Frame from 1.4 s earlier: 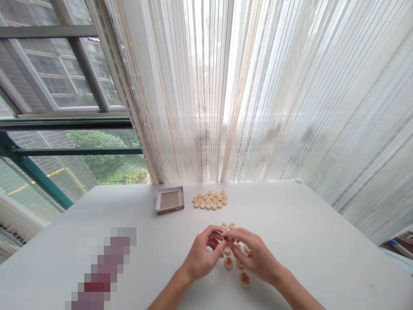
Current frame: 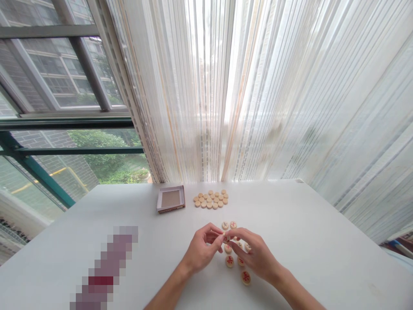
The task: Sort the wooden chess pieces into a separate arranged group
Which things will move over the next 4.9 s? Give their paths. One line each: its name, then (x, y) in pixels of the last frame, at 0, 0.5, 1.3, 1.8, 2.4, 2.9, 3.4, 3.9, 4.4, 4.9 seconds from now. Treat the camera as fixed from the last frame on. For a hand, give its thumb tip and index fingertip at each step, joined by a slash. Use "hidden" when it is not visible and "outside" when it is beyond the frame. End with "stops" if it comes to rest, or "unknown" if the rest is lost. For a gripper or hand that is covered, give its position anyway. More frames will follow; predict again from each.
round wooden chess piece with red character: (226, 238) (228, 236) (229, 240) (229, 242) (234, 277) (231, 280) stops
left hand: (226, 236)/(225, 238) (229, 241)/(227, 233) (231, 246)/(232, 239) (231, 248)/(232, 239) (231, 287)/(237, 276) (231, 286)/(235, 279) (229, 285)/(235, 280) (217, 234)/(221, 232) (216, 217)/(220, 208) (211, 227)/(213, 224)
right hand: (231, 243)/(226, 239) (233, 240)/(228, 236) (232, 239)/(231, 243) (233, 237)/(231, 242) (242, 228)/(238, 229) (242, 229)/(237, 230) (242, 229)/(238, 230) (247, 220)/(242, 220) (254, 209)/(250, 214) (244, 222)/(241, 226)

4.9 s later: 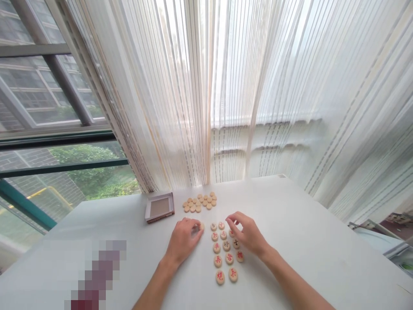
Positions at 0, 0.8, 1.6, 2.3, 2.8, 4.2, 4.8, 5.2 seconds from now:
round wooden chess piece with black character: hidden hidden (218, 210) (231, 216) (231, 216) (230, 214) (226, 217) (216, 236)
left hand: (201, 230)/(202, 227) (205, 213)/(207, 213) (220, 210)/(220, 210) (214, 206)/(210, 194) (217, 205)/(215, 193) (208, 203)/(208, 192) (211, 209)/(215, 205) (213, 235)/(217, 233)
right hand: (230, 221)/(227, 224) (232, 220)/(227, 222) (235, 216)/(231, 217) (232, 219)/(230, 219) (233, 220)/(230, 218) (234, 219)/(228, 211) (228, 223)/(224, 213) (216, 243)/(212, 231)

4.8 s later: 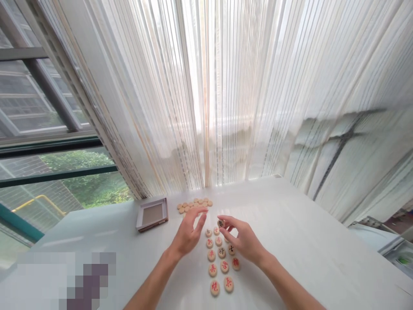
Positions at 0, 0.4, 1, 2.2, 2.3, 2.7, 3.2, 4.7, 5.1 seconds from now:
round wooden chess piece with black character: (221, 223) (210, 244) (209, 246) (208, 246) (207, 246) (207, 246) (206, 247) (196, 238) (204, 243)
left hand: (205, 215)/(209, 211) (206, 243)/(210, 241) (207, 249)/(208, 245) (207, 252)/(208, 244) (207, 253)/(208, 244) (206, 252)/(208, 244) (206, 250)/(208, 246) (194, 236)/(198, 232) (202, 243)/(206, 239)
right hand: (223, 229)/(218, 219) (210, 252)/(205, 238) (213, 253)/(206, 241) (210, 250)/(206, 245) (210, 250)/(206, 245) (210, 248)/(206, 244) (210, 249)/(204, 245) (215, 294)/(214, 277) (216, 248)/(210, 242)

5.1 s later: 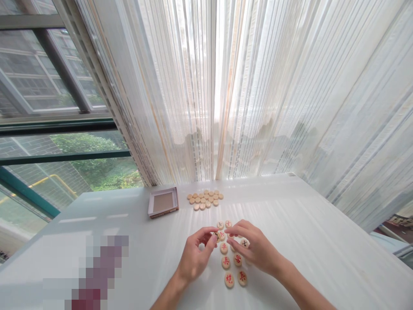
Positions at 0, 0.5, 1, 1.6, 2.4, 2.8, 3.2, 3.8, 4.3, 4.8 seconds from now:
round wooden chess piece with black character: (217, 236) (223, 240) (223, 241) (225, 243) (220, 241) (222, 240) (225, 244) (222, 240) stops
left hand: (216, 236)/(218, 232) (221, 242)/(222, 238) (224, 247)/(224, 239) (224, 247)/(226, 239) (223, 242)/(221, 243) (221, 242)/(223, 237) (225, 250)/(226, 241) (222, 243)/(222, 238) (220, 240)/(222, 237) (219, 239)/(218, 237)
right hand: (231, 242)/(225, 235) (226, 247)/(223, 241) (226, 246)/(224, 242) (227, 240)/(225, 242) (224, 251)/(221, 247) (226, 247)/(223, 240) (225, 242)/(225, 245) (226, 247)/(222, 240) stops

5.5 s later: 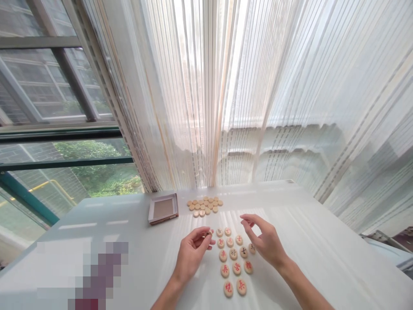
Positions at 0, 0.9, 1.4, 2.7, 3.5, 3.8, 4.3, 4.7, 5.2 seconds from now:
round wooden chess piece with black character: (211, 232) (208, 232) (208, 230) (218, 221) stops
round wooden chess piece with black character: (220, 202) (220, 202) (220, 202) (220, 202) (220, 202) (220, 202) (224, 203) (226, 203) (221, 232)
left hand: (211, 235)/(211, 231) (208, 231)/(207, 231) (207, 230)/(207, 228) (219, 219)/(220, 219) (219, 219)/(220, 221) (218, 217)/(218, 218) (224, 205)/(227, 204) (230, 206)/(231, 205) (221, 234)/(222, 232)
right hand: (245, 223)/(241, 219) (248, 220)/(243, 218) (247, 216)/(245, 217) (247, 216)/(243, 217) (246, 216)/(243, 218) (246, 216)/(243, 218) (246, 215)/(242, 217) (246, 214)/(242, 217) (235, 236)/(229, 234)

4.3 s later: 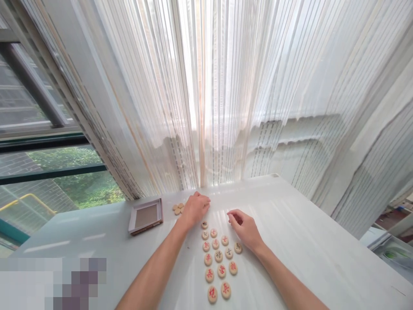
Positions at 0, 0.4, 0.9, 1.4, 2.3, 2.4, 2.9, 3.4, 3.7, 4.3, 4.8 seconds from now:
round wooden chess piece with black character: (209, 204) (211, 204) (204, 236) (193, 236) (204, 248) (204, 251) (205, 254) (201, 250) stops
left hand: (210, 206)/(213, 205) (215, 207)/(216, 206) (202, 238)/(205, 235) (190, 234)/(195, 232) (200, 246)/(203, 244) (202, 248)/(204, 247) (202, 250)/(202, 250) (202, 252)/(198, 251) (201, 250)/(202, 249) (202, 253)/(204, 248) (199, 251)/(203, 244)
right hand: (230, 215)/(227, 217) (230, 214)/(227, 217) (217, 239)/(211, 237) (212, 235)/(202, 227) (207, 257)/(203, 247) (207, 257)/(202, 249) (206, 261)/(201, 251) (205, 261)/(198, 250) (205, 259)/(196, 246) (206, 255)/(199, 248) (205, 253)/(197, 244)

